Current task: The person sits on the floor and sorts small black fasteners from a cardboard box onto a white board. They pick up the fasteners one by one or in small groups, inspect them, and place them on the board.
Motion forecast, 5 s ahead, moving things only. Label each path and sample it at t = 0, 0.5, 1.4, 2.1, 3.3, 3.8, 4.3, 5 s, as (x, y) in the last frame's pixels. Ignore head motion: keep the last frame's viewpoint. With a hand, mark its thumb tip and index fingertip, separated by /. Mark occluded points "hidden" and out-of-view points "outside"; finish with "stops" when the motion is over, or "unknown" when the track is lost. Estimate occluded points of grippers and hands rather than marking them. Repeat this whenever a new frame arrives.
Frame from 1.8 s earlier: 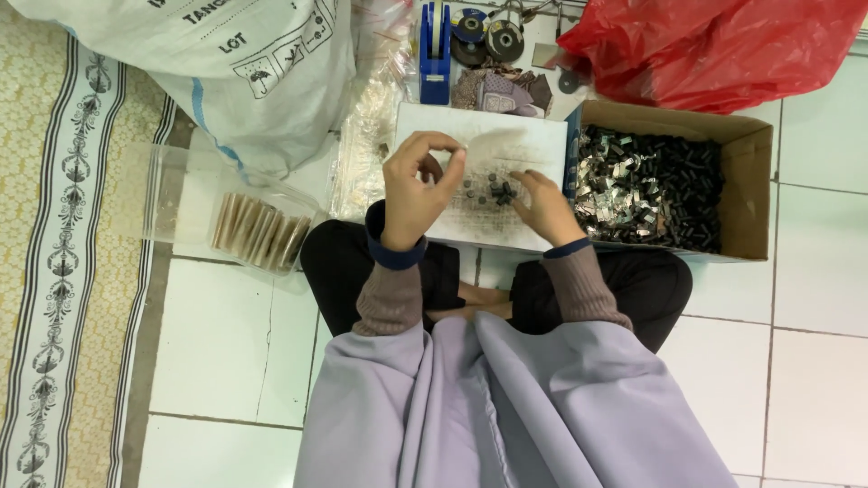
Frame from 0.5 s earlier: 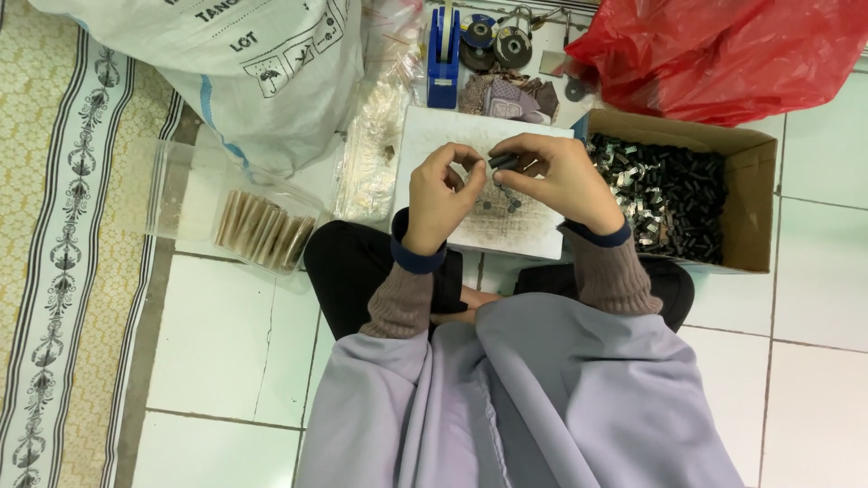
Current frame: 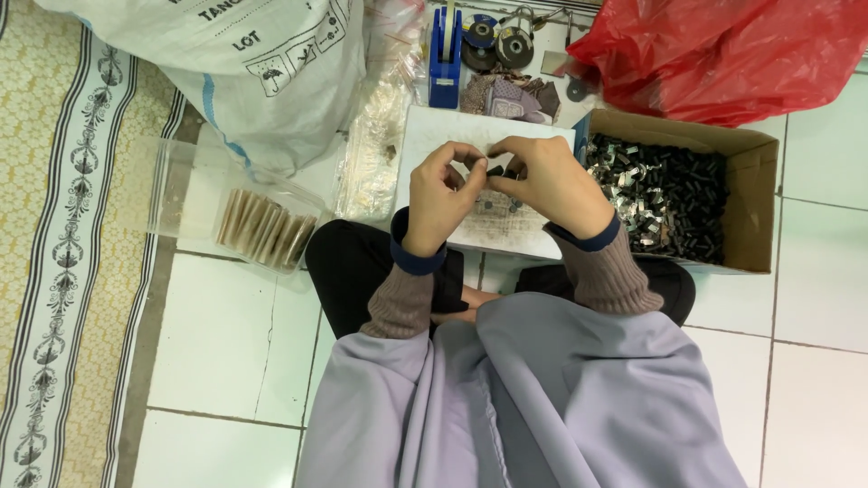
clear plastic bag: (477, 197) (480, 198) (477, 179) (477, 163) (488, 202) (475, 170) (495, 180) (474, 180)
bunch of small black fasteners: (498, 169) (510, 158) (469, 175) hidden hidden hidden hidden hidden
left hand: (480, 161)/(482, 158) (482, 161)/(484, 158) (449, 158)/(450, 155) (454, 148)/(454, 145) (492, 165)/(494, 163) (441, 149)/(443, 146) (477, 157)/(479, 156) (445, 158)/(445, 157)
right hand: (490, 178)/(491, 154) (500, 169)/(503, 144) (507, 185)/(501, 172) (507, 200)/(502, 187) (499, 185)/(499, 176) (555, 153)/(550, 140) (511, 217)/(506, 203) (515, 224)/(507, 207)

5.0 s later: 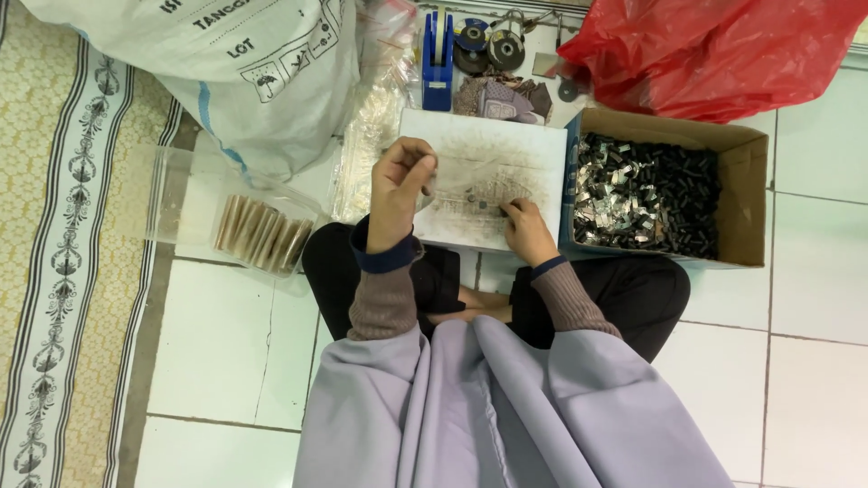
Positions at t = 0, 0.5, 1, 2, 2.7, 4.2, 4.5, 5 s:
clear plastic bag: (464, 179) (455, 163) (454, 166) (481, 184) (463, 168) (455, 177) (453, 177) (453, 192)
small black fastener: hidden (502, 210) (502, 210) (523, 188) hidden hidden hidden hidden
left hand: (434, 157)/(434, 157) (432, 150)/(429, 150) (432, 153)/(431, 151) (460, 166)/(458, 163) (435, 145)/(435, 145) (429, 161)/(431, 156) stops
right hand: (510, 224)/(501, 207) (519, 213)/(514, 199) (511, 226)/(499, 216) (519, 196)/(524, 185) (535, 176)/(536, 166) (482, 207)/(483, 199) (478, 208)/(479, 201) (473, 203)/(478, 199)

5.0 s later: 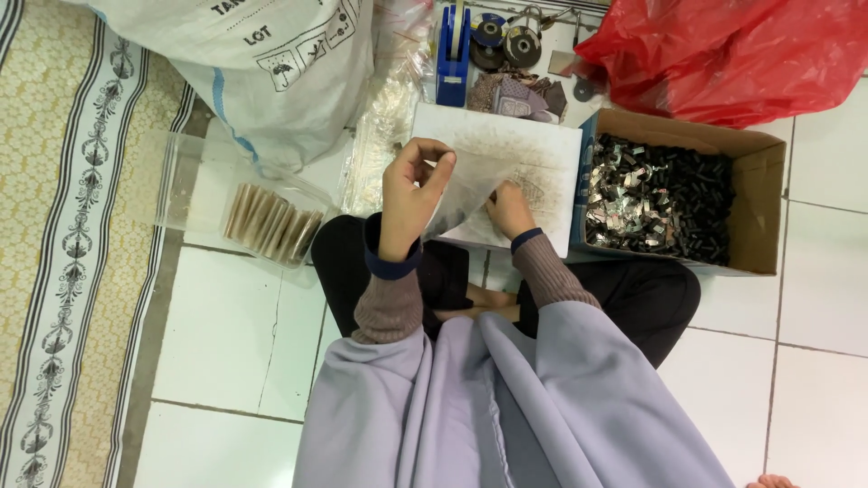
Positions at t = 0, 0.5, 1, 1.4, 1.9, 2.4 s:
clear plastic bag: (469, 187) (494, 178) (493, 187) (479, 174) (475, 182) (498, 186)
bunch of small black fasteners: (492, 198) (537, 145) (514, 160) hidden hidden hidden
left hand: (449, 158)/(450, 153) (470, 159)/(468, 156) (478, 159)/(480, 157) (454, 145)/(453, 144) (450, 157)/(450, 155) (473, 162)/(471, 161)
right hand: (484, 199)/(489, 196) (534, 155)/(543, 143) (511, 162)/(512, 156) (508, 179)/(510, 167) (487, 196)/(485, 181) (555, 144)/(561, 141)

